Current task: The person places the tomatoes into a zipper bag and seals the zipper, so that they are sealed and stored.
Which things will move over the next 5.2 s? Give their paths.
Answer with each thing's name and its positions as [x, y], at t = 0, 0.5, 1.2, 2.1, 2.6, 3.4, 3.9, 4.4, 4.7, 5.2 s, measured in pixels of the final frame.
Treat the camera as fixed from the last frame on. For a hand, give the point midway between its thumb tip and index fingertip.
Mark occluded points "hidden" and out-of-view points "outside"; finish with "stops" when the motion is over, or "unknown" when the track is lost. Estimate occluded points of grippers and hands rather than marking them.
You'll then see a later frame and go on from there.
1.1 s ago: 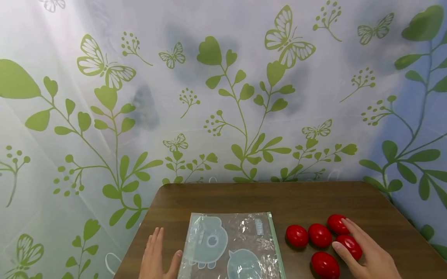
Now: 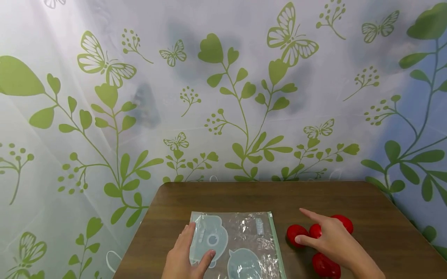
clear zipper bag with blue print: [231, 247] [231, 247] [231, 247] [226, 246] [222, 246] [218, 246] stops
left hand: [208, 238] [219, 244] [224, 254] [219, 258] [214, 256] [210, 257] [210, 257] [207, 251] [208, 247] [226, 251]
right hand: [302, 226] [287, 225] [278, 226] [272, 226] [271, 228] [261, 233] stops

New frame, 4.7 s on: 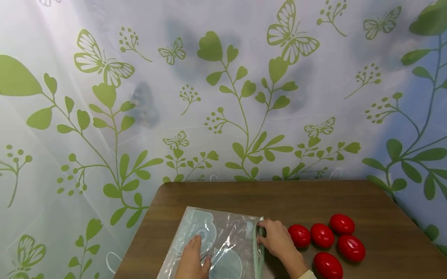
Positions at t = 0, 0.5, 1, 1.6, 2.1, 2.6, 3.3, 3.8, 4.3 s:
left hand: [208, 247] [226, 251] [258, 264] [262, 264] [250, 260] [250, 266] [248, 259] [251, 266] [251, 266]

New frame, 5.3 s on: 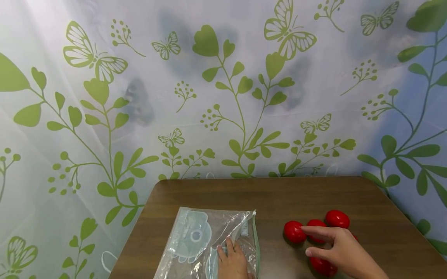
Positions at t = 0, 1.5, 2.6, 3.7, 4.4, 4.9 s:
right hand: [309, 242] [347, 260] [337, 261] [331, 260] stops

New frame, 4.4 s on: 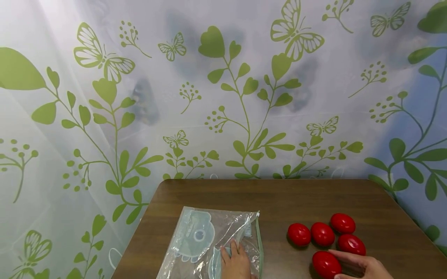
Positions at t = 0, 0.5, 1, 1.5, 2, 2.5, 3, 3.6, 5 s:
red tomato: [326, 265] [324, 262] [320, 257] [312, 252] [300, 247] [284, 240] [272, 241] [261, 249] [252, 254]
left hand: [251, 265] [251, 265] [251, 265] [250, 264] [251, 264] [251, 264] [251, 262] [251, 262] [247, 256]
right hand: [338, 265] [337, 263] [332, 259] [323, 252] [309, 247] [291, 239] [279, 239] [268, 247] [256, 254]

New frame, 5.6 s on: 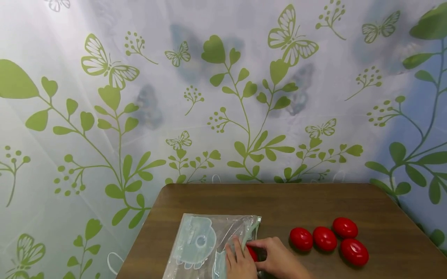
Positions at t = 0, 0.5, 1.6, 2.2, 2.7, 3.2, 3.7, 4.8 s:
red tomato: [250, 255] [251, 254] [226, 259] [224, 259] [221, 257] stops
right hand: [251, 257] [252, 259] [247, 258] [245, 258] [244, 260] [258, 260] [295, 259] [373, 260]

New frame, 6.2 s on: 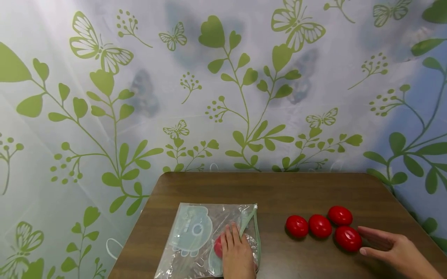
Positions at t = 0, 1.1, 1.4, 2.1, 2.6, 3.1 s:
red tomato: [348, 239] [349, 238] [350, 240] [344, 245] [329, 247] [317, 243]
right hand: [363, 238] [359, 238] [360, 241] [355, 246] [341, 248] [329, 242]

